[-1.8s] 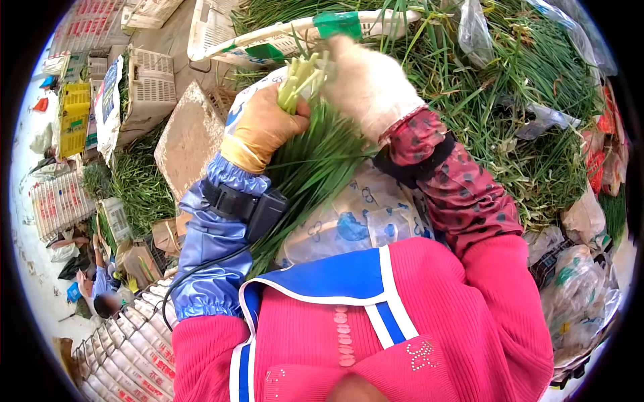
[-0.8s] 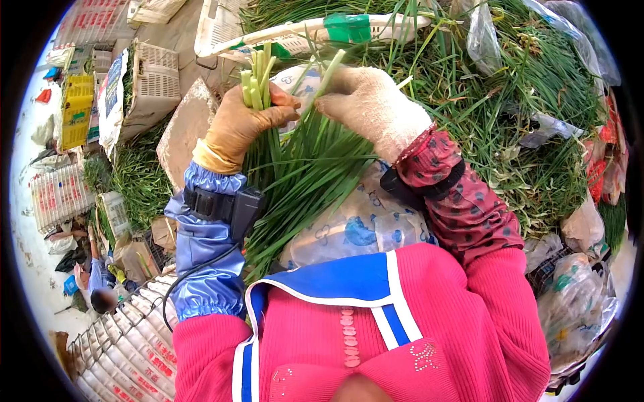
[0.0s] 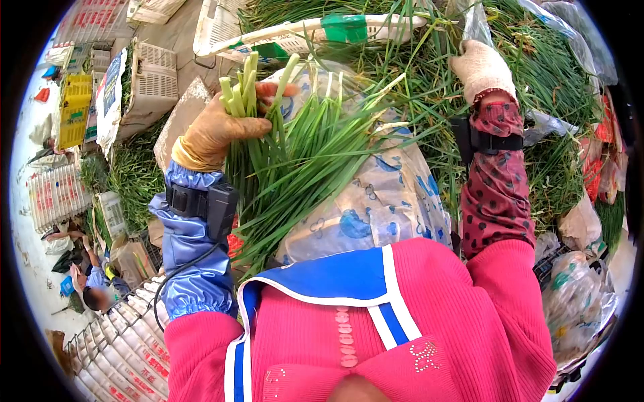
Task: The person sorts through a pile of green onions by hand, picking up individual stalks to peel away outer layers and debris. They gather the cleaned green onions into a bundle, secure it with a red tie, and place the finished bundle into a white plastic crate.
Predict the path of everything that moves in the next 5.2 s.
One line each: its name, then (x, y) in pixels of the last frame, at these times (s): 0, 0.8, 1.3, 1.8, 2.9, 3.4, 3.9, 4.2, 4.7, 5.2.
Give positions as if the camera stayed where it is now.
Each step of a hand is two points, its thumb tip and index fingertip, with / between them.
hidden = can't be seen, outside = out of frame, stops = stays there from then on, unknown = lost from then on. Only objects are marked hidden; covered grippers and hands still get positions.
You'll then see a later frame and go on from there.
bundle of green onions: (254, 143) (262, 130) (277, 135) (285, 134) (246, 151) (274, 137) (259, 146) (244, 150) (240, 147) (199, 162)
left hand: (276, 128)/(286, 91) (293, 109)/(285, 97) (300, 117)/(296, 99) (303, 120)/(304, 103) (270, 131)/(268, 108) (297, 112)/(305, 77) (275, 115)/(283, 87) (253, 117)/(257, 99) (242, 119)/(246, 102) (172, 129)/(175, 110)
right hand: (448, 57)/(462, 51) (327, 74)/(322, 67) (309, 95)/(303, 81) (302, 120)/(296, 108) (370, 50)/(364, 52) (344, 53)/(333, 51) (469, 48)/(457, 39) (446, 71)/(443, 53) (315, 112)/(301, 108) (312, 112)/(303, 103)

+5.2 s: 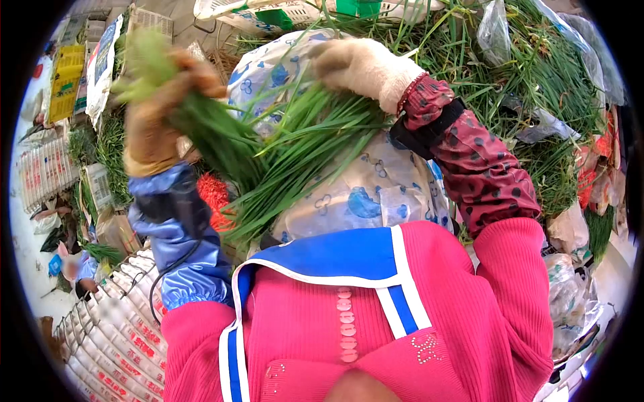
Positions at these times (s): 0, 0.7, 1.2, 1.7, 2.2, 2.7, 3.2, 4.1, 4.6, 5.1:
bundle of green onions: (201, 119) (300, 98) (303, 84) (305, 87) (303, 85) (305, 94) (297, 92) (254, 80) (314, 62) (296, 64)
left hand: (174, 79)/(179, 59) (330, 74)/(333, 63) (324, 57)/(321, 49) (317, 60)/(312, 49) (329, 66)/(326, 47) (335, 70)/(334, 38) (328, 65)/(328, 43) (289, 52)/(293, 36) (362, 39)/(359, 18) (339, 27)/(338, 16)
right hand: (327, 78)/(317, 68) (349, 26)/(349, 17) (465, 13)/(469, 3) (334, 58)/(340, 54) (340, 50)/(344, 51) (340, 61)/(340, 53) (357, 56)/(353, 46) (395, 36)/(390, 23) (369, 7)/(367, 4) (391, 44)/(398, 22)

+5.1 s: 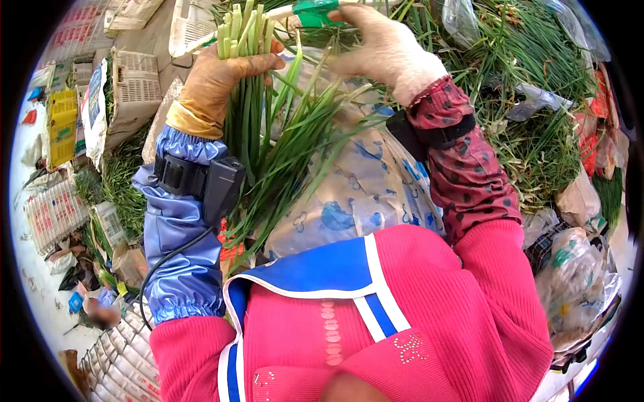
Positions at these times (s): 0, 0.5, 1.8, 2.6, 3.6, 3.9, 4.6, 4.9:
bundle of green onions: (247, 100) (242, 104) (197, 121) (228, 120) (271, 91) (246, 96) (265, 113) (258, 106)
left hand: (276, 56)/(277, 43) (271, 67)/(275, 54) (193, 71)/(197, 52) (243, 73)/(240, 52) (301, 68)/(307, 40) (274, 75)/(276, 51) (295, 84)/(292, 60) (282, 78)/(279, 55)
right hand: (337, 56)/(343, 30) (300, 67)/(299, 53) (412, 138)/(398, 126) (406, 64)/(405, 51) (370, 23)/(353, 14) (449, 12)/(438, 10) (328, 27)/(341, 32) (346, 168)/(335, 158)

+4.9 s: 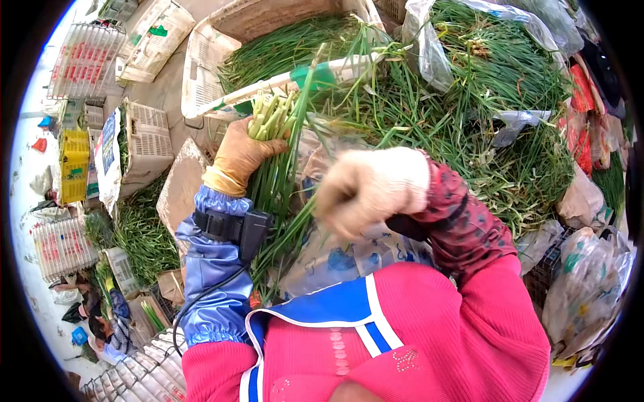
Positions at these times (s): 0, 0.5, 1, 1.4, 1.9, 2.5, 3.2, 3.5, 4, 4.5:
bundle of green onions: (270, 171) (266, 183) (260, 188) (256, 187) (254, 186) (249, 176) (257, 196) (228, 174) (251, 162) (223, 188)
left hand: (287, 147)/(283, 127) (281, 163)/(280, 145) (278, 172)/(279, 154) (274, 172)/(274, 153) (274, 163)/(272, 144) (265, 149)/(263, 131) (270, 175)/(268, 152) (249, 149)/(251, 123) (269, 131)/(275, 113) (208, 147)/(216, 123)
right hand: (341, 217)/(333, 210) (322, 117)/(310, 78) (398, 78)/(396, 67) (357, 107)/(359, 87) (340, 211)/(333, 207) (307, 250)/(305, 240) (308, 88)/(315, 63) (280, 109)/(272, 65) (306, 52)/(306, 38) (319, 188)/(299, 170)

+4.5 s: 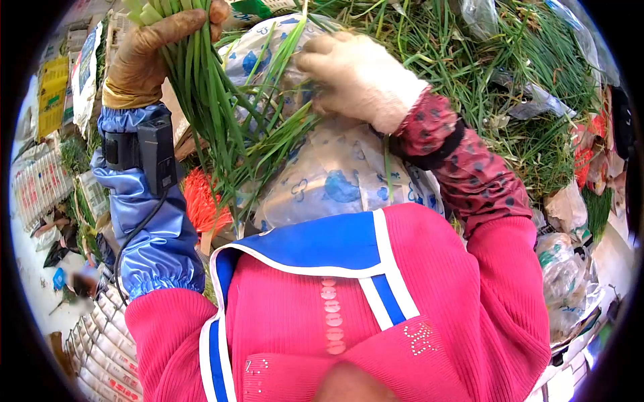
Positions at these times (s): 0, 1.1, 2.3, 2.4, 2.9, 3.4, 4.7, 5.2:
bundle of green onions: (199, 75) (274, 44) (271, 39) (269, 37) (243, 44) (164, 73) hidden hidden
left hand: (189, 16)/outside (303, 36)/(340, 2) (297, 16)/outside (296, 16)/outside outside (126, 80)/(153, 20) unknown
right hand: (327, 94)/(306, 67) outside outside outside (485, 96)/(486, 82) (286, 109)/(257, 74) (450, 124)/(451, 105) unknown

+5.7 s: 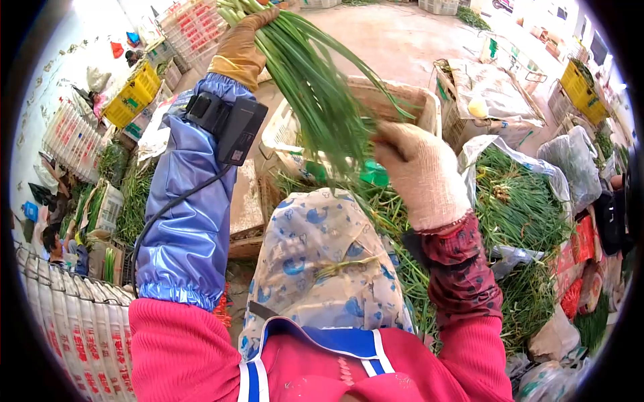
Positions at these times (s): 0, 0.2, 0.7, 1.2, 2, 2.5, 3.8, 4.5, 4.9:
bundle of green onions: (300, 70) (314, 69) (350, 82) (355, 99) (329, 132) (324, 152) (279, 200) (265, 210) (262, 204)
left hand: (267, 12)/(268, 6) (283, 12)/(282, 4) (305, 35)/(295, 15) (321, 60)/(310, 38) (275, 84)/(267, 69) (265, 106)/(259, 91) (227, 179)/(218, 164) (227, 191)/(222, 176) (244, 192)/(244, 165)
right hand: (383, 155)/(385, 138) (348, 118)/(347, 119) (342, 115)/(340, 126) (364, 119)/(360, 128) (449, 291)/(451, 288) (414, 177)/(421, 160) (335, 196)/(334, 184) (387, 160)/(372, 145) (291, 173)/(276, 129)

